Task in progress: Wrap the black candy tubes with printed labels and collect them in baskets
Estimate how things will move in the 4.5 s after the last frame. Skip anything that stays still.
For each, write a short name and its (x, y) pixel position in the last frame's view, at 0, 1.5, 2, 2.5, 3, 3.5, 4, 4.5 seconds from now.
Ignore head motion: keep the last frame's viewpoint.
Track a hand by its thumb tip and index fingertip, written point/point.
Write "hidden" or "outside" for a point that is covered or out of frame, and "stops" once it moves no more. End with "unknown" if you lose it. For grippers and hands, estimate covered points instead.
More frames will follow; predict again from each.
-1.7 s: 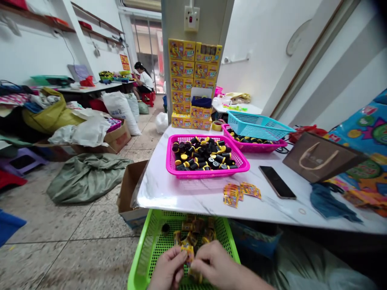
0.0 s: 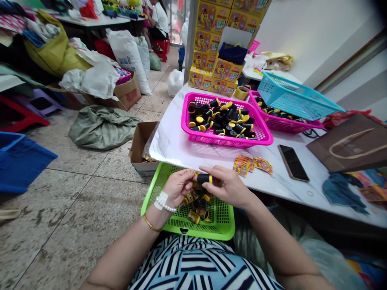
yellow printed sleeve label: (195, 176) (194, 142) (194, 145) (196, 147) (195, 158) (193, 163) (196, 165) (197, 163)
black candy tube with yellow cap: (204, 179) (205, 144) (202, 149) (203, 152) (203, 163) (203, 166) (204, 170) (208, 165)
left hand: (196, 171)/(194, 176) (193, 137)/(192, 144) (192, 138)/(193, 144) (196, 140)/(195, 147) (195, 151)/(194, 158) (192, 156)/(193, 161) (195, 158)/(194, 163) (194, 158)/(194, 164)
right hand: (206, 182)/(200, 168) (204, 150)/(207, 140) (201, 155)/(204, 145) (202, 157)/(205, 148) (204, 169)/(203, 164) (205, 172)/(202, 165) (205, 174)/(204, 167) (206, 170)/(209, 161)

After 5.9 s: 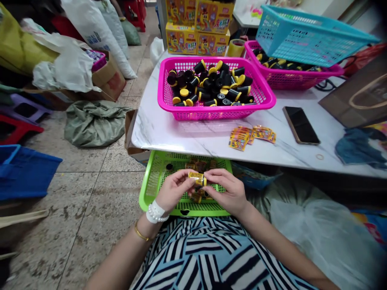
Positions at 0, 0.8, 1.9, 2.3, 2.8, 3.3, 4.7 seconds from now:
yellow printed sleeve label: (197, 178) (205, 194) (198, 190) (203, 184) (201, 188) (203, 193) hidden
black candy tube with yellow cap: (199, 180) (208, 195) (200, 190) (204, 184) (202, 190) (204, 194) hidden
left hand: (197, 181)/(197, 176) (210, 200)/(208, 189) (203, 192)/(205, 187) (199, 185)/(199, 172) (204, 187)/(202, 190) (202, 181)/(203, 196) (215, 178)/(214, 182)
right hand: (209, 187)/(205, 178) (214, 204)/(214, 194) (206, 197)/(205, 186) (207, 189)/(206, 182) (208, 196)/(206, 190) (208, 196)/(205, 190) (234, 149)/(233, 144)

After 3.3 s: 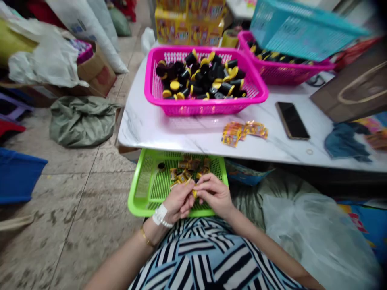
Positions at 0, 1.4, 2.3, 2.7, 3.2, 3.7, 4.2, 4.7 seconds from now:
yellow printed sleeve label: hidden (224, 139) (217, 139) (197, 162) (193, 183) (191, 183) (191, 185) (190, 182)
left hand: (193, 180)/(194, 195) (206, 176)/(205, 180) (207, 168)/(205, 172) (201, 168)/(199, 166) (194, 183)/(189, 180) (192, 176)/(188, 182) (181, 186)/(185, 189) (187, 187)/(188, 185)
right hand: (198, 195)/(195, 189) (225, 145)/(224, 141) (220, 142)/(219, 140) (206, 172)/(202, 165) (194, 183)/(194, 187) (192, 181)/(192, 181) (198, 175)/(197, 184) (195, 180)/(194, 187)

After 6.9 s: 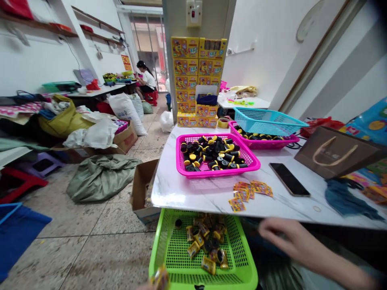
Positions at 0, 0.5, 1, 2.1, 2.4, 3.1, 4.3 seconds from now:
yellow printed sleeve label: hidden (164, 274) (192, 253) (204, 244) (203, 244) (214, 254) (214, 253)
black candy tube with yellow cap: hidden hidden (208, 247) (215, 248) (214, 246) (217, 255) (217, 256)
right hand: (251, 221)/(252, 225) (195, 170)/(189, 168) (211, 251)/(202, 225) (215, 255)/(212, 245) (212, 255)/(212, 242) (224, 262)/(217, 251) (221, 261)/(216, 245)

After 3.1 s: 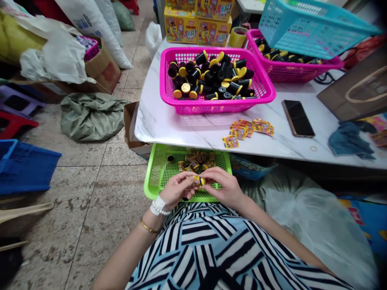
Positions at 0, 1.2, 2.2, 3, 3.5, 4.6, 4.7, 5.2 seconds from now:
yellow printed sleeve label: (230, 142) (230, 142) (230, 142) (202, 172) (203, 166) (197, 174) (196, 173) (194, 173)
left hand: (195, 178)/(198, 176) (198, 173)/(199, 180) (198, 170)/(195, 182) (203, 173)/(200, 174) (203, 171)/(195, 170) (192, 174)/(192, 180) (191, 176)/(193, 181) (191, 176)/(190, 181)
right hand: (205, 186)/(200, 179) (202, 185)/(199, 174) (207, 177)/(205, 177) (208, 179)/(203, 175) (205, 174)/(204, 172) (201, 171)/(201, 178) (200, 171)/(200, 178) (196, 177)/(194, 182)

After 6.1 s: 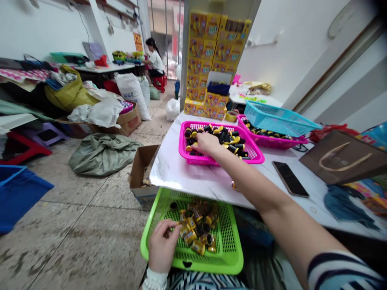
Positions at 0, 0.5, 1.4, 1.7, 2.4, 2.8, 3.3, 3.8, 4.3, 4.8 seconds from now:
yellow printed sleeve label: (184, 229) (186, 226) (198, 238) (192, 235) (193, 230) (192, 230) (193, 222) (195, 224) (196, 232) (205, 231)
black candy tube with yellow cap: hidden (220, 180) (211, 224) (205, 229) (202, 224) (203, 222) (203, 224) (204, 224) (202, 234) (207, 233)
left hand: (182, 225)/(178, 228) (181, 226)/(178, 230) (189, 243)/(193, 241) (188, 240)/(191, 237) (188, 234)/(188, 234) (193, 235)/(192, 238) (193, 223)/(191, 226) (192, 221)/(191, 227) (203, 236)/(200, 228) (203, 231)/(202, 228)
right hand: (193, 147)/(198, 142) (220, 181)/(223, 178) (214, 235)/(206, 232) (203, 242)/(196, 237) (200, 234)/(197, 237) (201, 231)/(196, 229) (203, 229)/(202, 221) (202, 231)/(202, 220) (206, 240)/(201, 220) (213, 240)/(209, 227)

